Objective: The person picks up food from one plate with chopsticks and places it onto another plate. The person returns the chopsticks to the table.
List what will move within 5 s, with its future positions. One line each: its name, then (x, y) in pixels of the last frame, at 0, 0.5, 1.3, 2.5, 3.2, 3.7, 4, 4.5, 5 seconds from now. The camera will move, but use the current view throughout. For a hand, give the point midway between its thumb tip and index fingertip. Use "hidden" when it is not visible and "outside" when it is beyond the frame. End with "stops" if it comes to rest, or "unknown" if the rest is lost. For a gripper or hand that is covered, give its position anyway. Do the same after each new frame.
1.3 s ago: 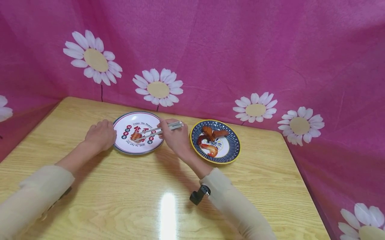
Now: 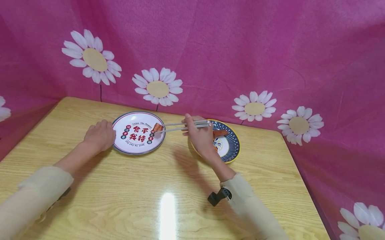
piece of pork belly: (158, 129) (169, 127) (187, 123) (206, 130) (213, 134) (216, 138) (217, 140) (219, 141) (219, 142)
pair of metal chopsticks: (183, 127) (194, 127) (216, 126) (234, 132) (240, 137) (243, 139) stops
right hand: (187, 117) (199, 119) (219, 118) (238, 124) (243, 127) (246, 130) stops

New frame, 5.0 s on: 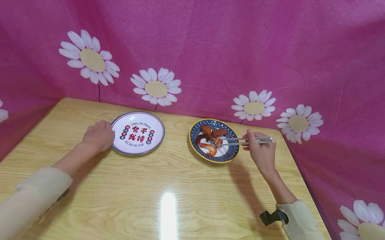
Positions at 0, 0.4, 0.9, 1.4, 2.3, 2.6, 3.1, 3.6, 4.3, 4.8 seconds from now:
pair of metal chopsticks: (244, 141) (245, 142) (245, 142) (246, 141) (240, 139) (236, 140) (224, 145) (215, 151) (209, 157) (204, 167)
right hand: (246, 132) (247, 133) (247, 132) (248, 131) (241, 130) (236, 133) (224, 138) (216, 145) (209, 154) (201, 166)

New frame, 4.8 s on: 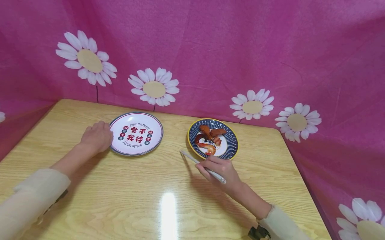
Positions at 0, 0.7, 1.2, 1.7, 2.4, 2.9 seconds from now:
pair of metal chopsticks: (202, 167) (193, 178) (190, 180) stops
right hand: (199, 166) (194, 179) (193, 184) (191, 186) (192, 182) (190, 182)

